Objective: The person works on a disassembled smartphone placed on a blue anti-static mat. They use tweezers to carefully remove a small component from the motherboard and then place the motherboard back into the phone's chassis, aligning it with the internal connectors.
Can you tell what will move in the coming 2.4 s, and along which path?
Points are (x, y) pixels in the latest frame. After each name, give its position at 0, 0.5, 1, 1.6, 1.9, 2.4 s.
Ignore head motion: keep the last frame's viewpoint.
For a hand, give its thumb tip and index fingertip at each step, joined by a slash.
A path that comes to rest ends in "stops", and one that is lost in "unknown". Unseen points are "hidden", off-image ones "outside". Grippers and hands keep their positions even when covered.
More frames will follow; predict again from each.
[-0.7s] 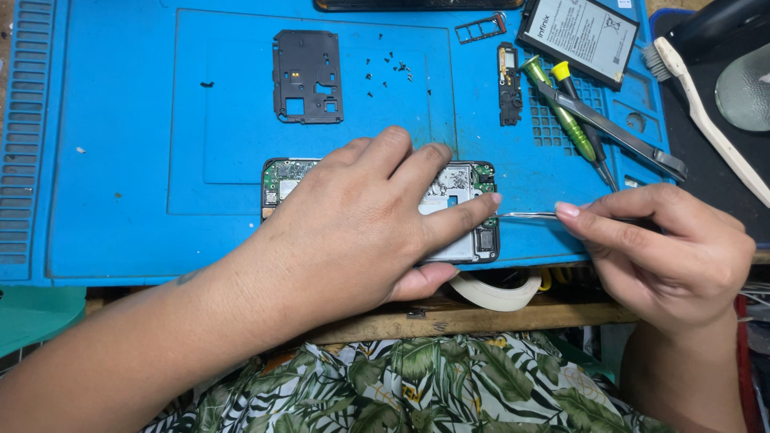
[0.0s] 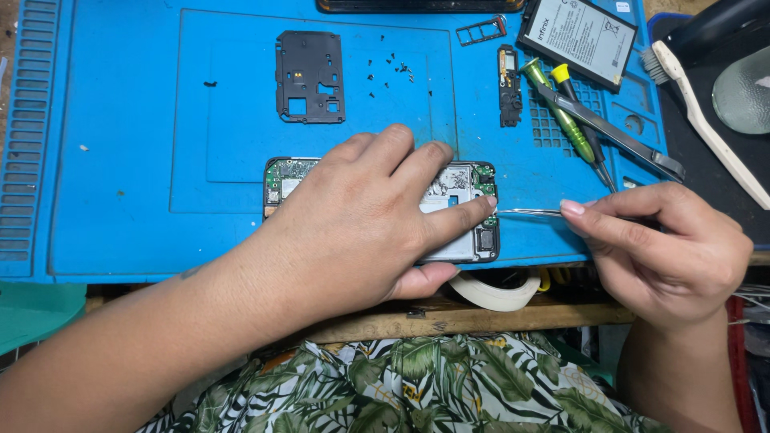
metal tweezers: (552, 213) (550, 209) (550, 205) (549, 184) (547, 179) (552, 177)
right hand: (596, 223)/(576, 204) (593, 219)/(574, 200) (596, 219)/(574, 201) (573, 194)/(574, 176) (567, 187)/(570, 174) (576, 188)/(579, 169)

